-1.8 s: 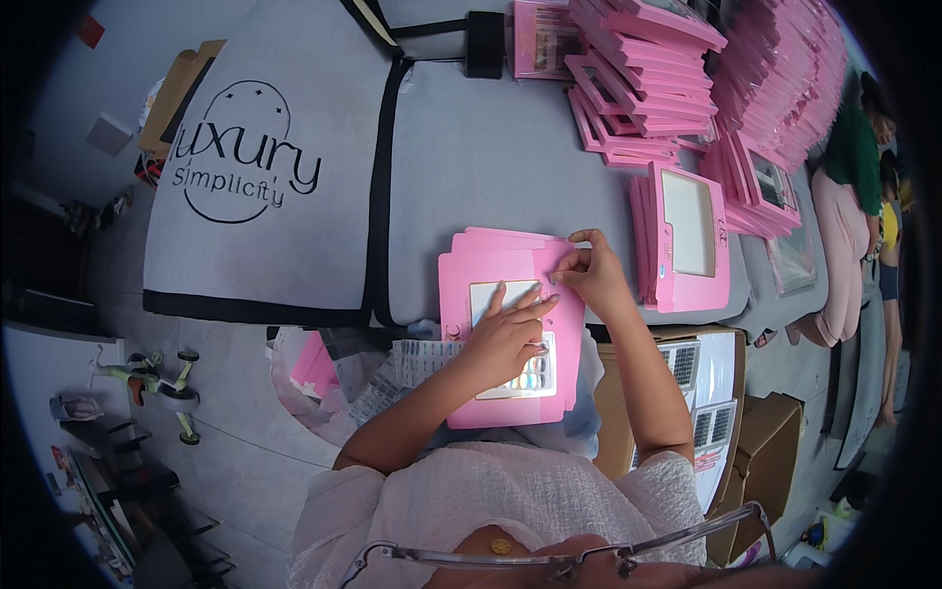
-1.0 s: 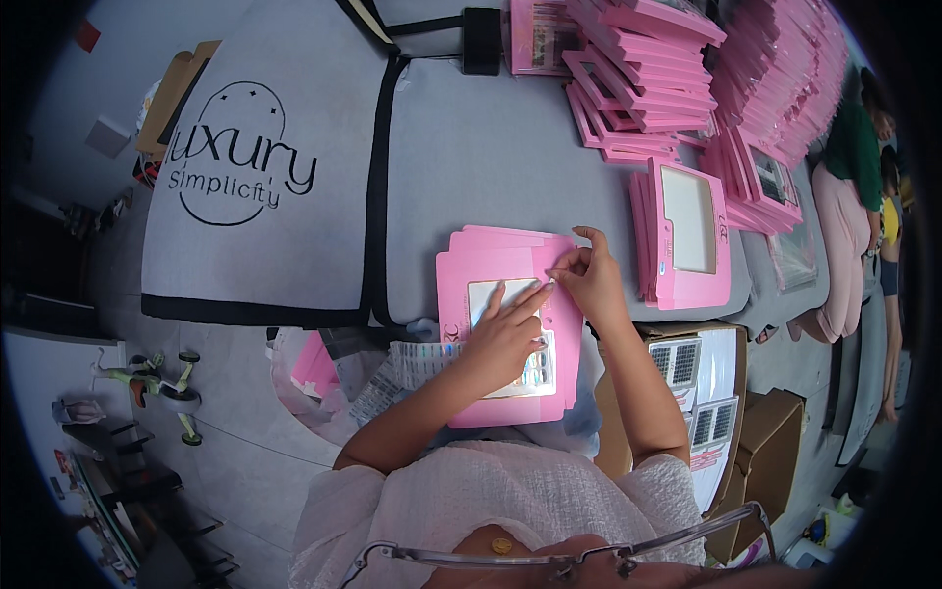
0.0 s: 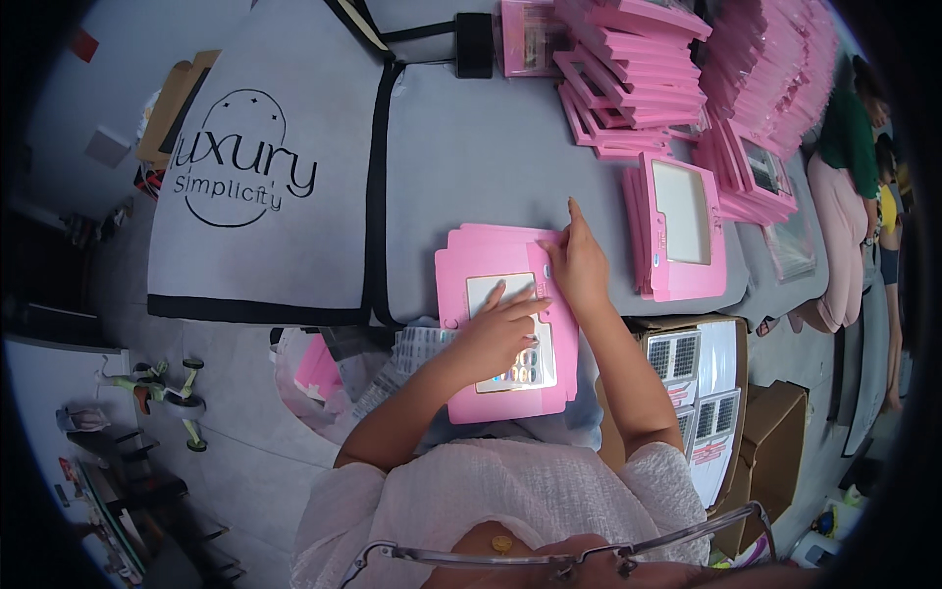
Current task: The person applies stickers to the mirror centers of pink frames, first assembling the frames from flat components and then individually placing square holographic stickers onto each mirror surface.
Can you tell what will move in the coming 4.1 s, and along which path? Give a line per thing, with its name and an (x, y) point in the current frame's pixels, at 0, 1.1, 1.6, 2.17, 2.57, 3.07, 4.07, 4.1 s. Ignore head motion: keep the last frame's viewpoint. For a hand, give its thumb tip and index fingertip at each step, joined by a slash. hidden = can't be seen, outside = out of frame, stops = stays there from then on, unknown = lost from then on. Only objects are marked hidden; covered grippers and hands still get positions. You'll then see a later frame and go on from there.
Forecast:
holographic sticker sheet: (477, 356) (443, 392) (462, 365) (472, 363) (469, 360) (465, 358) (454, 353) (453, 353)
flat pink window box: (503, 333) (481, 347) (542, 163) (525, 161) stops
small holographic sticker: hidden hidden hidden hidden hidden (523, 332) (535, 270) (531, 264)
left hand: (528, 345)/(524, 339) (471, 369)/(457, 370) (485, 333)/(479, 325) (507, 323)/(501, 318) (514, 324)/(511, 316) (514, 327)/(511, 320) (509, 328)/(504, 328) (510, 330)/(504, 331)
right hand: (552, 246)/(575, 207) (533, 319)/(551, 287) (571, 218)/(597, 170) (508, 351)/(525, 291) (514, 343)/(539, 282) (525, 339)/(549, 282) (532, 274)/(554, 232) (531, 265)/(552, 224)

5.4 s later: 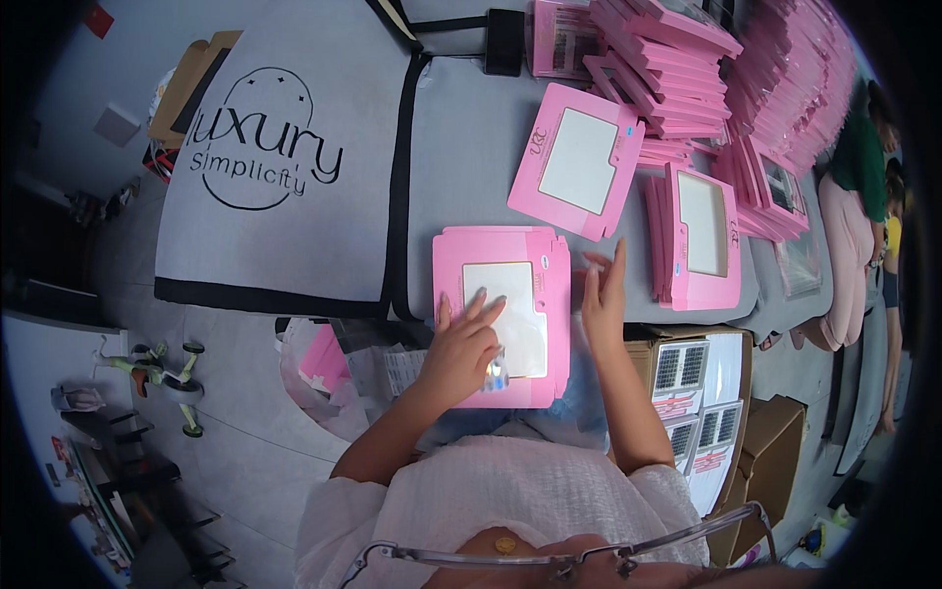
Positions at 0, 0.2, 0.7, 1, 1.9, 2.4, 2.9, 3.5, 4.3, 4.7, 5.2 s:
holographic sticker sheet: (446, 368) (470, 382) (459, 367) (456, 368) (481, 341) (475, 344) (474, 344) (470, 358) (472, 374) (455, 380) (450, 379)
flat pink window box: (578, 161) (578, 161) (578, 161) (578, 161) (578, 161) (578, 161) (578, 161) (578, 161) (578, 161) (612, 148) (525, 139)
flat pink window box: (500, 320) (517, 328) (598, 159) (578, 143) (555, 145) (555, 145) (555, 145) (555, 145) (555, 145) (547, 119) (482, 123)
flat pink window box: hidden hidden (499, 329) (499, 329) (499, 329) (499, 329) (499, 329) (499, 329) (561, 283) (559, 173) (494, 145)
small holographic sticker: (545, 262) (565, 277) (655, 115) (624, 102) (588, 106) (588, 106) (588, 106) (588, 106) hidden hidden hidden
small holographic sticker: hidden hidden hidden hidden (541, 311) (548, 275) (542, 273) (542, 276) (605, 219) (599, 130) hidden
left hand: (495, 349)/(488, 350) (514, 369)/(502, 368) (502, 345)/(491, 347) (488, 345)/(483, 347) (524, 319)/(527, 311) (525, 315)/(522, 313) (527, 317)/(523, 315) (517, 332)/(511, 333) (505, 355)/(496, 358) (499, 367)/(489, 365) (502, 367)/(494, 365)
right hand: (586, 270)/(620, 237) (565, 326)/(605, 283) (657, 159)/(706, 134) (604, 204)/(632, 163) (542, 316)/(576, 249) (548, 274)/(579, 239) (544, 271)/(578, 239) (567, 247)/(609, 217) (612, 266)/(670, 221) (592, 181)/(655, 161) (560, 138)/(590, 119)

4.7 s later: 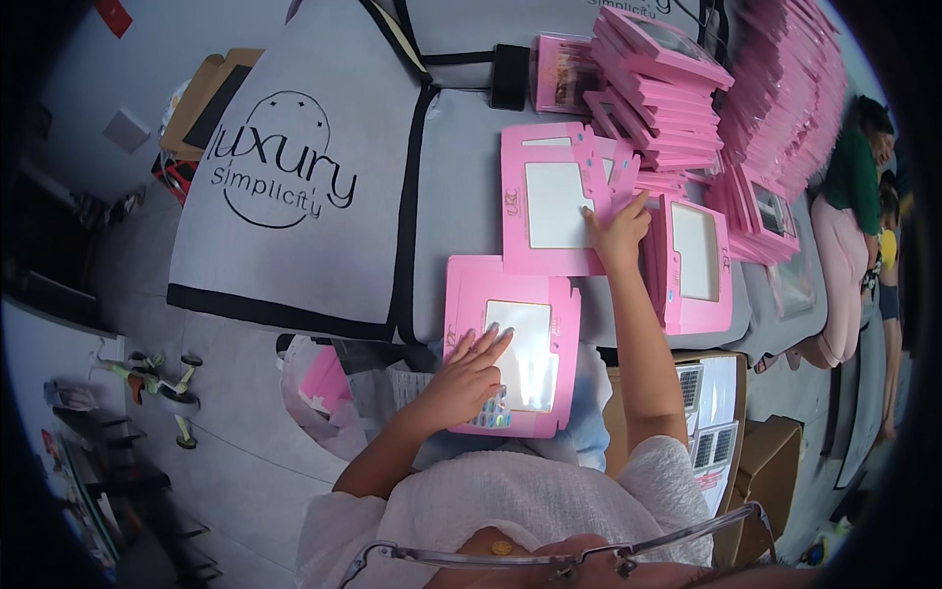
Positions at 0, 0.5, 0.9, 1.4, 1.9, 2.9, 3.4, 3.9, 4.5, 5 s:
holographic sticker sheet: (456, 401) (452, 399) (486, 355) (485, 361) (488, 358) (482, 367) (479, 371) stops
flat pink window box: (609, 181) (529, 172) stops
flat pink window box: (549, 153) (487, 156) (479, 159) stops
flat pink window box: (559, 205) (496, 177) stops
small holographic sticker: hidden hidden hidden hidden (552, 358) (565, 304) stops
left hand: (499, 389)/(490, 387) (502, 388)/(494, 387) (503, 320)/(499, 322) (528, 348)/(527, 336) (535, 346)/(524, 337) unknown
right hand: (590, 212)/(650, 192) (560, 171)/(590, 153) (525, 349)/(537, 296) (549, 353)/(569, 302) (559, 353)/(576, 306) (564, 301)/(591, 270) (560, 295)/(598, 260) (569, 340)/(599, 305) (573, 303)/(586, 277) (576, 299)/(583, 284)

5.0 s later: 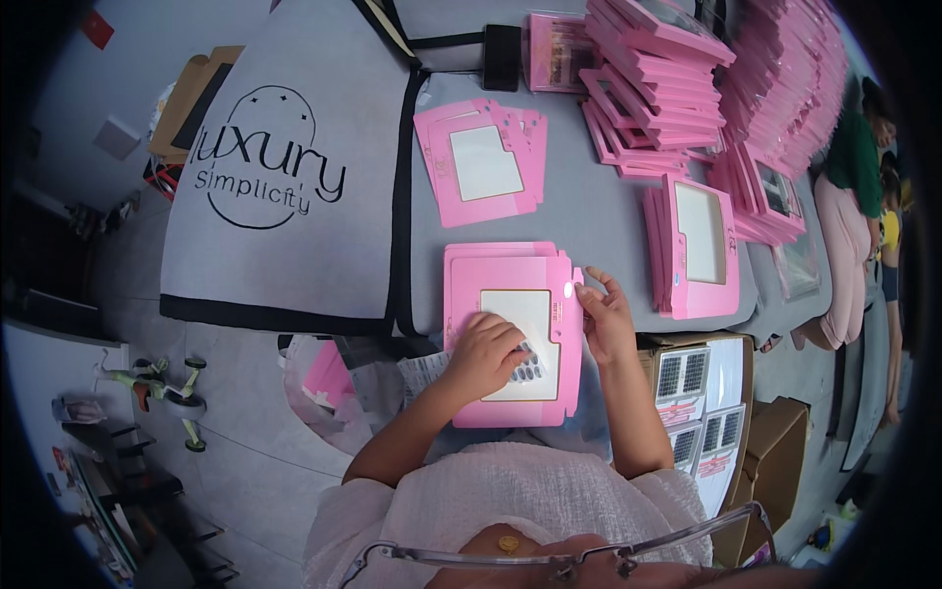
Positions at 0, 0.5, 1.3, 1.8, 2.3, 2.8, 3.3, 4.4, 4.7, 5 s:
holographic sticker sheet: (477, 368) (478, 370) (480, 329) (491, 356) stops
flat pink window box: (517, 343) (518, 345) (474, 147) stops
left hand: (526, 358)/(520, 342) (527, 356)/(518, 345) (492, 300)/(478, 307) (532, 328)/(536, 322) (539, 334)/(541, 326) (544, 338)/(549, 329) (550, 339)/(553, 334) (544, 335)/(542, 328) stops
right hand: (579, 286)/(586, 269) (565, 313)/(586, 276) (509, 324)/(521, 258) (541, 346)/(565, 291) (548, 350)/(572, 299) (551, 352)/(576, 295) (549, 351)/(575, 292) (561, 347)/(587, 292) (558, 343)/(581, 288) (561, 340)/(586, 283)

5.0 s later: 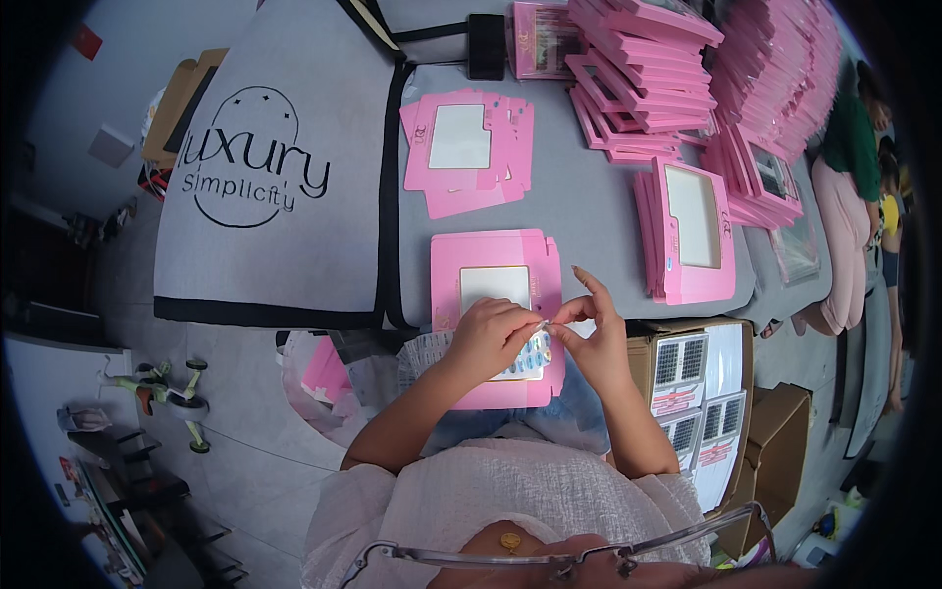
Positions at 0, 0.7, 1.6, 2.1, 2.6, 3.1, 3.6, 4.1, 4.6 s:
holographic sticker sheet: (478, 352) (475, 353) (475, 351) (475, 351) (470, 358) (473, 388) (459, 338) (477, 337) (480, 341)
flat pink window box: (497, 321) (497, 321) (497, 321) (497, 321) (497, 321) (519, 323) (490, 137) (490, 147) (490, 147)
small holographic sticker: (546, 324) (540, 323) (546, 262) (543, 264) (543, 265) (568, 268) (524, 95) hidden hidden
left hand: (535, 327)/(535, 322) (531, 324)/(526, 322) (533, 319)/(526, 322) (532, 319)/(525, 323) (526, 336)/(518, 337) (534, 377)/(527, 380) (478, 299)/(472, 301) (516, 312)/(511, 307) (524, 322)/(520, 315)
right hand: (551, 328)/(575, 269) (548, 329)/(570, 267) (547, 261)/(572, 226) (544, 264)/(571, 225) (553, 241)/(588, 212) (566, 340)/(603, 289) (532, 179)/(567, 127) (525, 330)/(549, 267) (540, 327)/(571, 259)

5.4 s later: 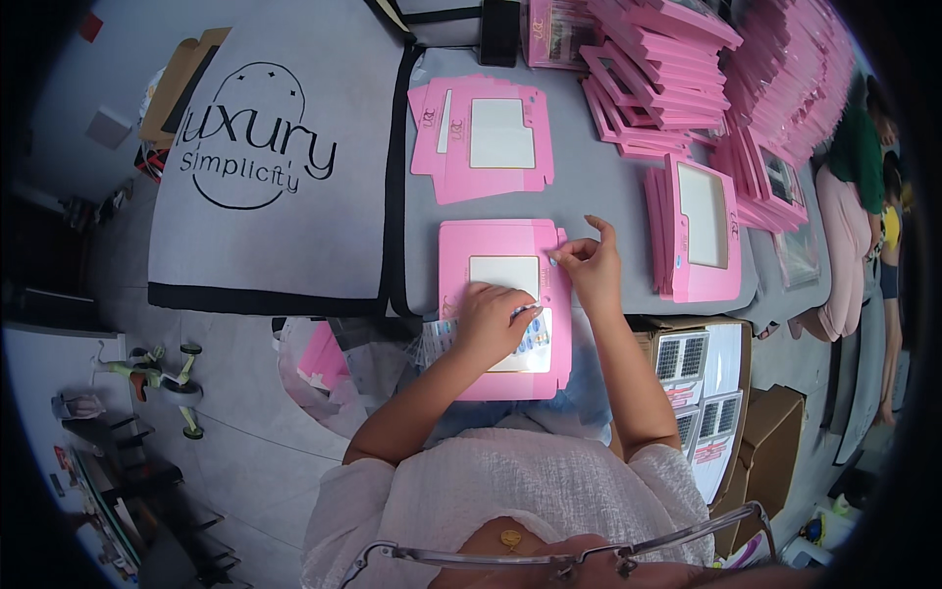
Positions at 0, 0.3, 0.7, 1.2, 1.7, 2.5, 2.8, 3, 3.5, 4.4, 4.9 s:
holographic sticker sheet: (484, 337) (485, 337) (485, 343) (491, 356) (487, 336) (488, 323) (486, 320) (481, 322) (482, 324) (479, 327) (469, 380)
flat pink window box: (505, 311) (505, 311) (505, 311) (519, 321) (521, 198) (498, 106) stops
small holographic sticker: (552, 261) (552, 257) (559, 264) (569, 273) (564, 136) hidden hidden hidden hidden hidden hidden
small holographic sticker: hidden hidden hidden hidden hidden (537, 313) (548, 302) (562, 259) stops
left hand: (537, 312)/(530, 308) (537, 313)/(530, 308) (535, 319)/(528, 315) (549, 332)/(544, 327) (503, 305)/(498, 300) (518, 293)/(512, 289) (519, 290)/(512, 287) (518, 291)/(513, 288) (520, 293)/(514, 290) (520, 302)/(513, 297) (513, 365)/(509, 363)
right hand: (554, 252)/(587, 222) (553, 250)/(586, 228) (545, 255)/(603, 215) (573, 315)/(616, 276) (574, 182)/(629, 142) (541, 317)/(572, 245) (551, 305)/(582, 246) (562, 253)/(597, 217) (557, 250)/(596, 220) (546, 250)/(600, 212) (586, 312)/(614, 277)

